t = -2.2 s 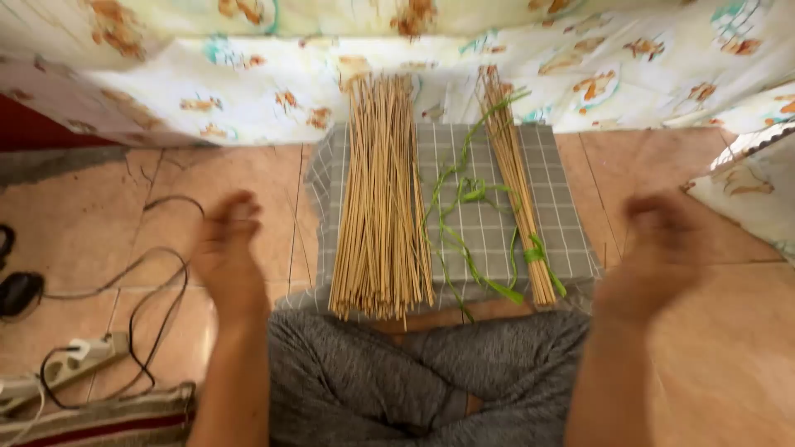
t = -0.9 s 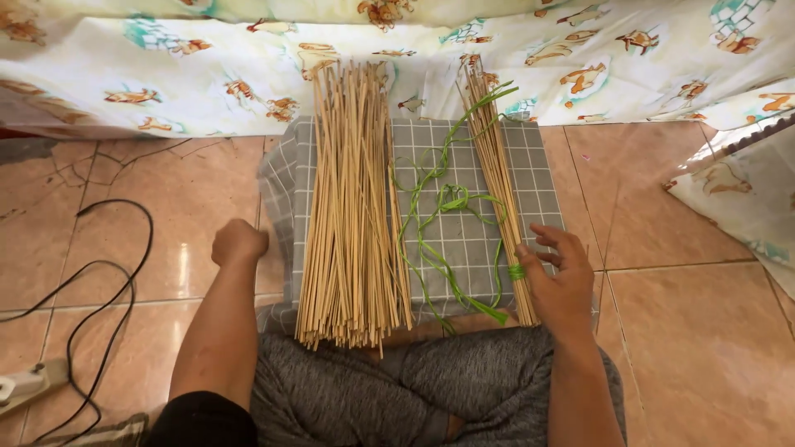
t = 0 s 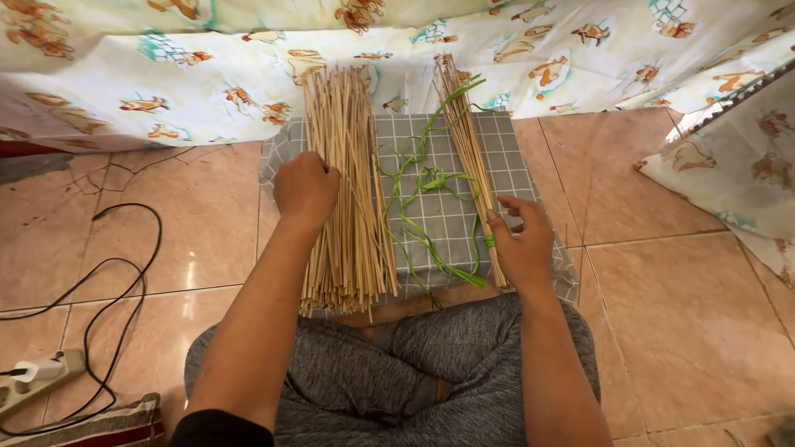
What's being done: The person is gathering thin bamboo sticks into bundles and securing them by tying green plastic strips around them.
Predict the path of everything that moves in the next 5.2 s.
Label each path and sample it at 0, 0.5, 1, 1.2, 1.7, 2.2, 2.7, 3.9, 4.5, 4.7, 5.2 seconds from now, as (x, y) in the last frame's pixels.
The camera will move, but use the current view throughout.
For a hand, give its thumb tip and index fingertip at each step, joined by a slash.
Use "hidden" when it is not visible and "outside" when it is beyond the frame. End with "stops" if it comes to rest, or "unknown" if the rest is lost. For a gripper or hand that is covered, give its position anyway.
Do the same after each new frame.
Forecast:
small bundle of bamboo sticks: (476, 174) (475, 170) (553, 177) (604, 212) (575, 187) (592, 170) (504, 200) (319, 155) (332, 167) (331, 167) (251, 156)
green plastic strip: (491, 240) (491, 230) (577, 263) (640, 300) (609, 246) (723, 193) (603, 269) (358, 248) (357, 246) (365, 263) (394, 261)
left hand: (326, 171)/(320, 173) (344, 193)/(332, 191) (332, 209)/(332, 203) (344, 214)/(343, 202) (360, 222)/(361, 213) (372, 227)/(371, 217) (384, 227)/(389, 219) (347, 178)/(359, 187) (348, 170)/(355, 195) (357, 187)/(362, 203) (349, 199)/(372, 213)
right hand: (488, 212)/(500, 199) (493, 243)/(507, 218) (566, 276)/(596, 246) (630, 315)/(660, 275) (647, 234)/(619, 188) (733, 220)/(703, 145) (603, 289)/(610, 232) (379, 256)/(378, 250) (386, 249)/(387, 257) (394, 265)/(387, 262) (404, 224)/(375, 228)

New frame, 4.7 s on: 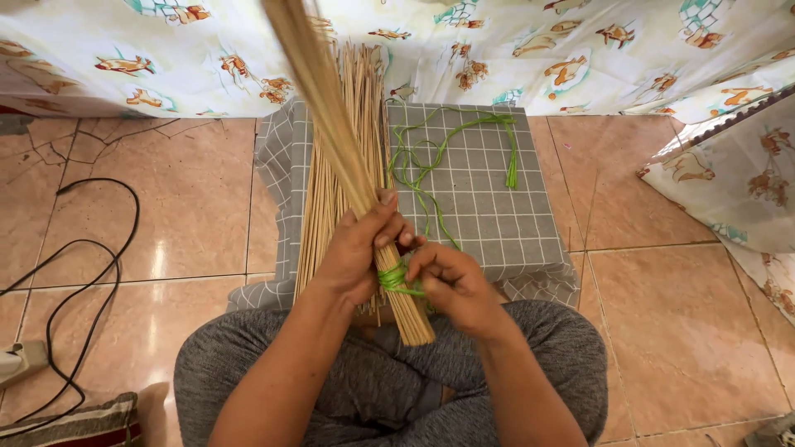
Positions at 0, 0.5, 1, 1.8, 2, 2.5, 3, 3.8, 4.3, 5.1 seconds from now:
small bundle of bamboo sticks: (348, 161) (262, 145) (196, 159) (302, 187) (344, 218) (333, 172) hidden hidden hidden hidden
green plastic strip: (395, 278) (417, 272) (423, 283) (518, 233) (518, 223) (511, 213) (504, 215) (486, 245) (523, 258) (509, 262)
left hand: (387, 192)/(390, 209) (383, 208)/(404, 222) (278, 184)/(291, 197) (327, 229)/(319, 231) (364, 225)/(330, 231) (343, 190)/(311, 159) (368, 208)/(326, 169) (336, 200)/(306, 172) (345, 204)/(318, 183) (340, 202)/(314, 184)
right hand: (421, 279)/(410, 273) (429, 233)/(393, 232) (463, 280)/(454, 281) (547, 189)/(543, 195) (516, 193)/(515, 192) (496, 198)/(497, 195) (491, 201)/(491, 198) (508, 195)/(530, 174) (470, 206)/(486, 198) (606, 244)/(611, 236)

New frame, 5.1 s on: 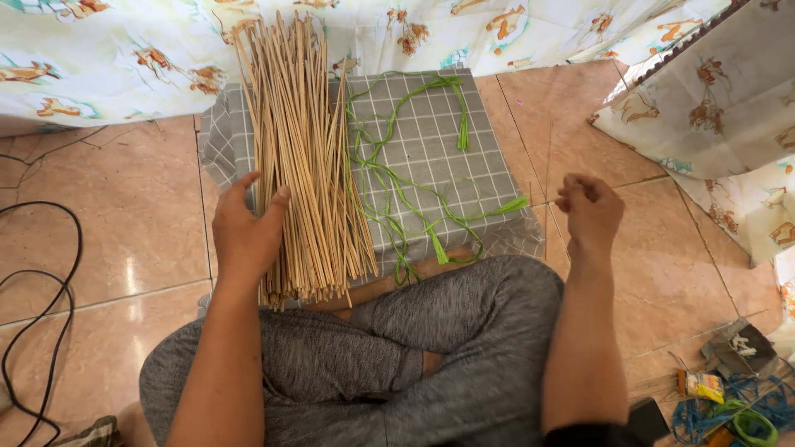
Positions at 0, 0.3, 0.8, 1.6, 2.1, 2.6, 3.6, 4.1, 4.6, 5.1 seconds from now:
single thin bamboo stick: (548, 189) (548, 189) (534, 209) (552, 225) hidden hidden (669, 336) stops
left hand: (284, 188)/(255, 174) (288, 186)/(260, 176) (285, 185)/(261, 174) (271, 186)/(249, 175) (267, 188)/(246, 175) (271, 197)/(236, 182) (293, 183)/(280, 191) (288, 167)/(275, 176) (307, 163)/(285, 169) (306, 193)/(269, 167)
right hand: (557, 191)/(561, 183) (538, 255)/(548, 254) (546, 250)/(549, 253) (562, 245)/(570, 241) (587, 307)/(587, 325) (539, 184)/(550, 168) (479, 157)/(479, 148) (474, 156)/(475, 148) (388, 194)/(389, 181) (339, 242)/(332, 213)

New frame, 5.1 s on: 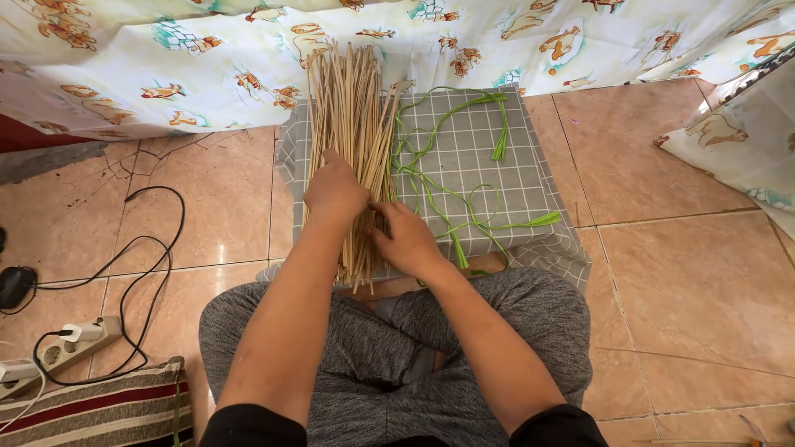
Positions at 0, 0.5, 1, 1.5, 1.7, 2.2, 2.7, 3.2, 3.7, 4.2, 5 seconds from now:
thick bunch of bamboo sticks: (338, 168) (335, 166) (333, 169) (339, 168) (351, 144) (365, 92) (464, 91) (504, 87) (468, 86) (585, 54) (579, 66)
left hand: (356, 187)/(328, 163) (340, 176)/(318, 164) (351, 189)/(322, 171) (347, 204)/(337, 204) (347, 202)/(338, 216) (433, 139)/(404, 134) (460, 145)/(445, 138) (460, 179)/(455, 167) (451, 188)/(432, 200) (353, 193)/(332, 162) (340, 185)/(339, 177)
right hand: (373, 230)/(373, 206) (374, 224)/(378, 203) (379, 223)/(383, 202) (375, 219)/(380, 201) (387, 204)/(391, 187) (478, 165)/(472, 155) (472, 157)/(497, 131) (423, 128)/(424, 100) (364, 151)/(377, 122) (498, 70)/(507, 61) (504, 91)/(510, 99)

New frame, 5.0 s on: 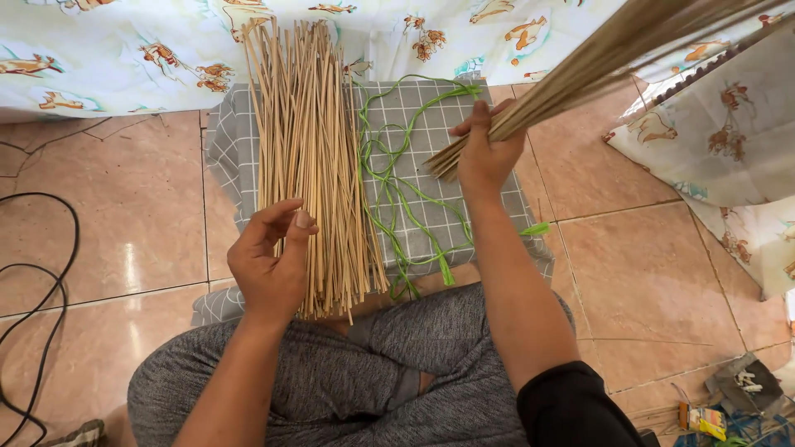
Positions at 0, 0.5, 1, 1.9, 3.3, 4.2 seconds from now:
thick bunch of bamboo sticks: (565, 84) (541, 80) (542, 82) (537, 82) (499, 80) (591, 149)
left hand: (303, 215)/(300, 204) (305, 215)/(309, 209) (306, 216)/(309, 210) (306, 217)/(310, 212) (295, 215)/(299, 209) (270, 217)/(252, 212)
right hand: (485, 103)/(489, 112) (467, 104)/(475, 113) (464, 104)/(463, 112) (447, 113)/(449, 108) (433, 117)/(437, 116) (473, 179)/(471, 182)

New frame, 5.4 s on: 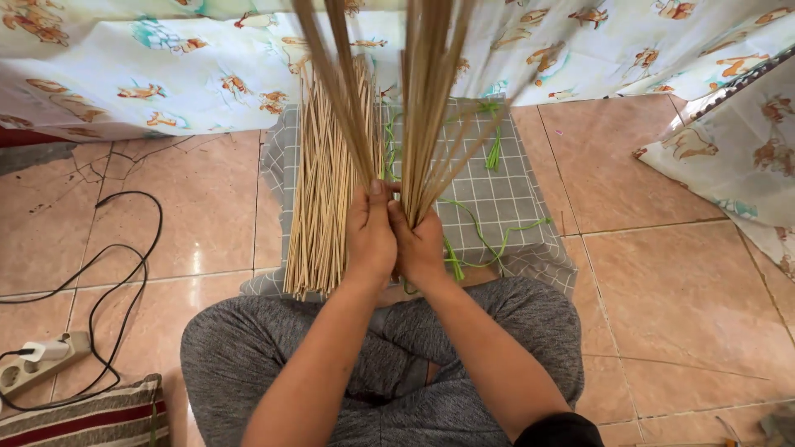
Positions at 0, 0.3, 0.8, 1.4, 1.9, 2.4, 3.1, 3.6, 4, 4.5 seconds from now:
thick bunch of bamboo sticks: (422, 130) (427, 135) (422, 132) (431, 133) (423, 126) (480, 117) (551, 109) (556, 101) (522, 101) (461, 132)
left hand: (379, 188)/(368, 163) (395, 189)/(388, 160) (409, 167)/(375, 153) (410, 176)/(402, 156) (454, 170)/(461, 169) (532, 147)/(506, 128) (359, 216)/(360, 210) (333, 210)/(345, 210) (343, 211)/(354, 212) (445, 211)/(398, 146)
right hand: (385, 198)/(386, 197) (392, 195)/(392, 180) (399, 198)/(391, 190) (405, 192)/(392, 201) (397, 216)/(403, 181) (457, 166)/(464, 157) (481, 146)/(487, 143) (480, 141)/(479, 139) (458, 143)/(463, 144) (404, 195)/(406, 189)

